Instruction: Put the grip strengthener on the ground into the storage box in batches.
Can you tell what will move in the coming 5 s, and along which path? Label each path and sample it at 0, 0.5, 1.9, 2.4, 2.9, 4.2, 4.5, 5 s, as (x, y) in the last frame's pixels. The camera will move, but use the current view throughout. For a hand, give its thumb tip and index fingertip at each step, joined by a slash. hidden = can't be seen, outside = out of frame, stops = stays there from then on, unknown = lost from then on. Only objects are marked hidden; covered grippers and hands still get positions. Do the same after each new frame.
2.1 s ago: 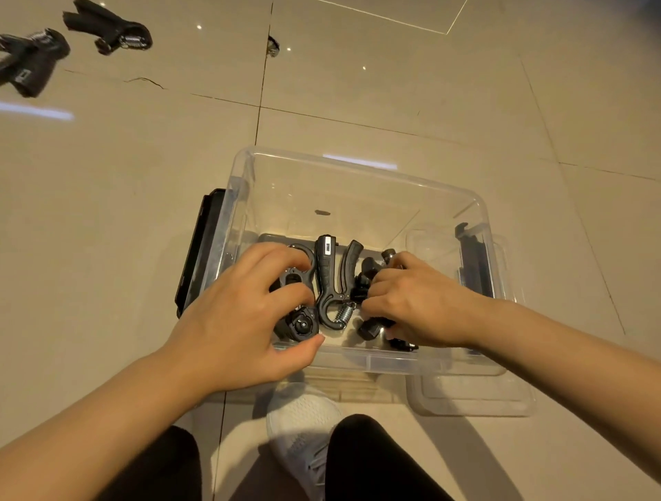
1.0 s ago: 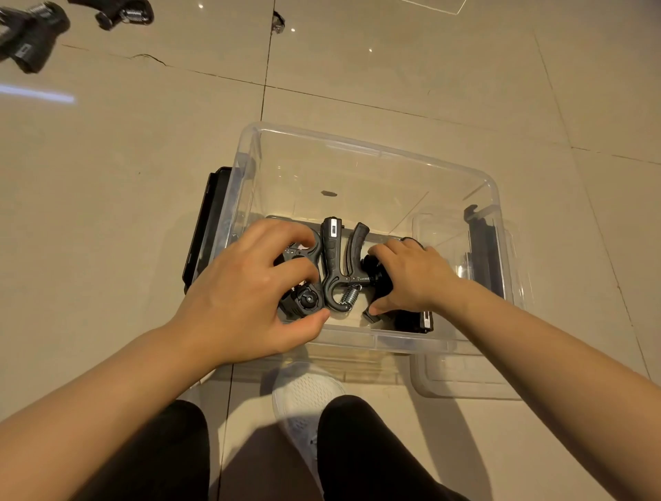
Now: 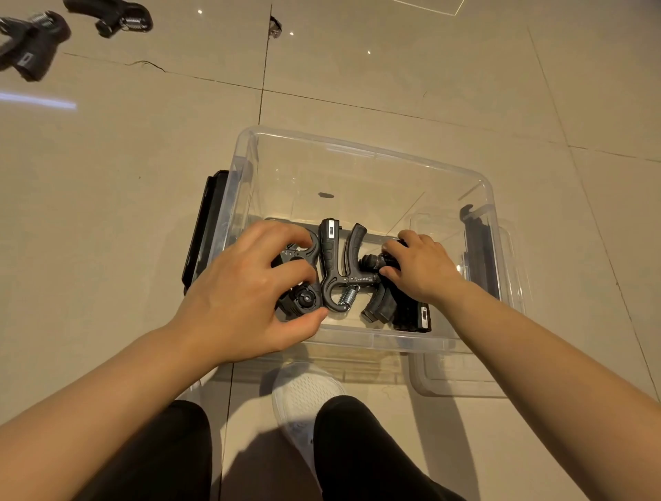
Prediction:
dark gray grip strengthener: (299, 286) (290, 279) (335, 258) (335, 256) (336, 255) (343, 255) (339, 259) (346, 265)
left hand: (325, 305)/(306, 284) (329, 292)/(308, 242) (318, 267)/(301, 246) (315, 265)/(300, 245) (311, 265)/(298, 249) (314, 262)/(300, 251) (313, 264)/(300, 253) (307, 265)/(306, 259)
right hand: (381, 265)/(386, 244) (373, 261)/(367, 230) (330, 233)/(336, 202) (366, 277)/(328, 231) (369, 278)/(338, 222) (374, 244)/(368, 224) (336, 305)/(339, 225) (355, 294)/(350, 233)

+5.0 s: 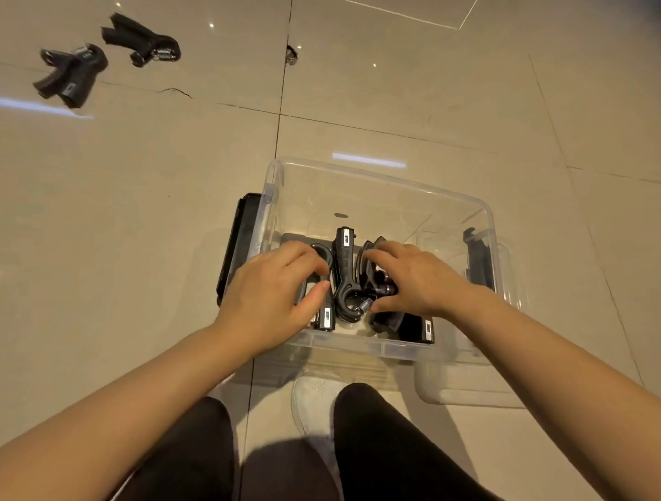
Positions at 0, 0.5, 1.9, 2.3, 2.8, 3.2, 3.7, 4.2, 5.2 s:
dark gray grip strengthener: (72, 74) (72, 74) (72, 74) (72, 74) (72, 74) (72, 71) (45, 127) stops
dark gray grip strengthener: (143, 41) (143, 41) (143, 41) (143, 41) (143, 41) (143, 41) (143, 41) (147, 40) (79, 71)

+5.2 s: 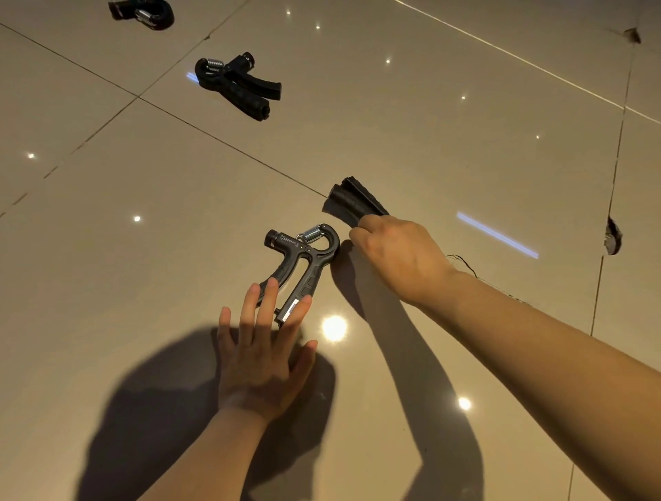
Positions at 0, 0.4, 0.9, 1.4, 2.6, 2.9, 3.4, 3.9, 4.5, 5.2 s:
dark gray grip strengthener: (299, 267) (301, 266) (302, 264) (301, 265) (301, 264) (300, 264) (310, 290) (294, 477) hidden hidden
dark gray grip strengthener: (359, 207) (402, 296) (420, 358) (417, 363) (432, 372) (438, 389) (432, 398) outside hidden hidden
left hand: (309, 338)/(299, 295) (309, 339)/(300, 294) (315, 338)/(303, 294) (312, 335)/(300, 294) (310, 337)/(300, 293) (308, 335)/(297, 296) (322, 327)/(310, 296) outside/(341, 416) unknown
right hand: (385, 250)/(369, 246) (432, 317)/(415, 301) (453, 393)/(440, 373) (381, 316)/(410, 289) (427, 403)/(419, 342) (421, 419)/(417, 366) (425, 437)/(429, 392) outside unknown

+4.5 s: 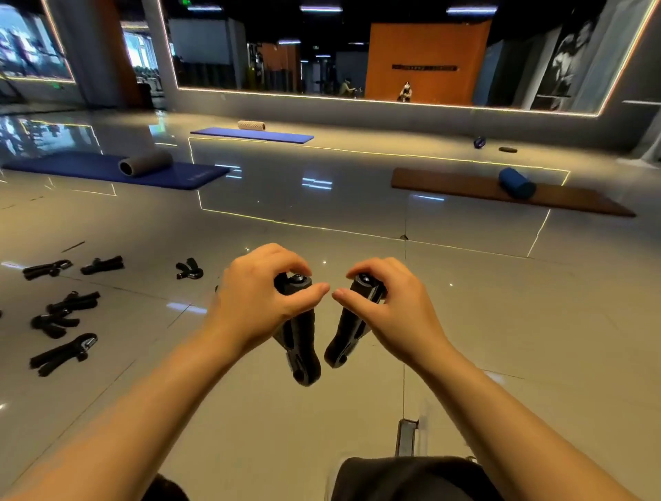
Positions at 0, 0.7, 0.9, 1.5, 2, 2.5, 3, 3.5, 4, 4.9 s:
dark gray grip strengthener: (299, 329) (380, 383) (416, 390) (513, 500) outside (466, 499) (479, 488) (482, 495) (460, 447) (448, 499)
dark gray grip strengthener: (353, 320) (471, 402) (504, 411) outside outside outside outside stops
left hand: (329, 289)/(310, 280) (429, 354)/(412, 334) (453, 377)/(433, 364) outside/(543, 482) outside/(494, 495) (491, 493)/(475, 478) (508, 476)/(490, 467) (510, 490)/(494, 476) (478, 474)/(458, 427) (458, 461)/(448, 432)
right hand: (334, 290)/(345, 275) (441, 370)/(454, 353) (479, 385)/(493, 367) outside outside/(572, 500) outside outside/(510, 476) outside/(476, 476) (475, 469)/(461, 461) outside

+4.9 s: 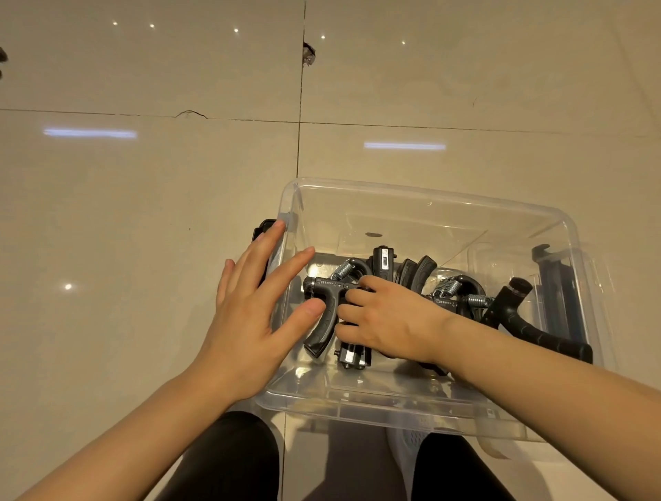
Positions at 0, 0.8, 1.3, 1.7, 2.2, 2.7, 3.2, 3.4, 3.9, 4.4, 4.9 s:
dark gray grip strengthener: (511, 318) (517, 341) (520, 340) (472, 344) (470, 341) (464, 340) (469, 337) stops
left hand: (319, 295)/(316, 240) (360, 337)/(347, 296) (360, 337)/(343, 308) (357, 338)/(341, 313) (356, 335)/(340, 315) (349, 332)/(339, 317) (344, 334)/(336, 317) (341, 334)/(334, 317) (339, 337)/(334, 318) unknown
right hand: (373, 337)/(354, 332) (488, 292)/(464, 271) (466, 302)/(448, 281) (432, 321)/(421, 289) (431, 312)/(427, 290) (428, 310)/(428, 288) (427, 315)/(428, 274) (425, 315)/(436, 276) (445, 314)/(447, 267) unknown

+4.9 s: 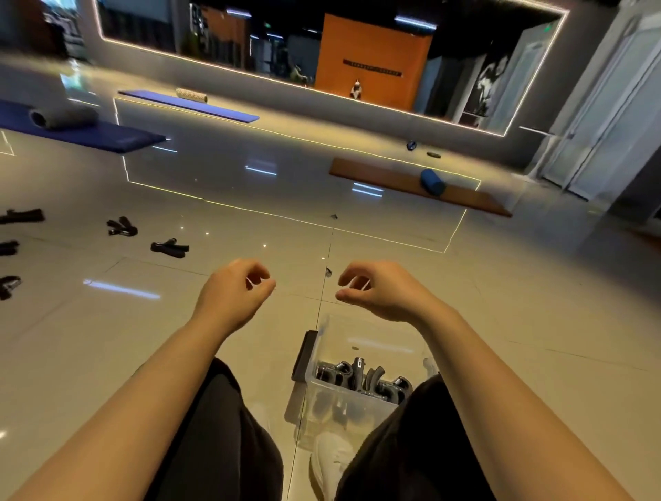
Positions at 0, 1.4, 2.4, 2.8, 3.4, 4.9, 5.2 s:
dark gray grip strengthener: (8, 287) (8, 287) (8, 287) (8, 287) (8, 287) (66, 291) (65, 289)
dark gray grip strengthener: (169, 248) (169, 248) (169, 248) (169, 248) (169, 248) (118, 276) (112, 272)
left hand: (275, 279)/(270, 277) outside (22, 232)/(17, 216) (14, 221)/(12, 206) (24, 253)/(13, 242) (47, 290)/(58, 272) (45, 293)/(53, 276)
right hand: (333, 292)/(336, 283) (16, 266)/(27, 251) (109, 188)/(110, 176) (82, 203)/(79, 191) (127, 247)/(130, 238) (120, 277)/(120, 260) (112, 269)/(116, 258)

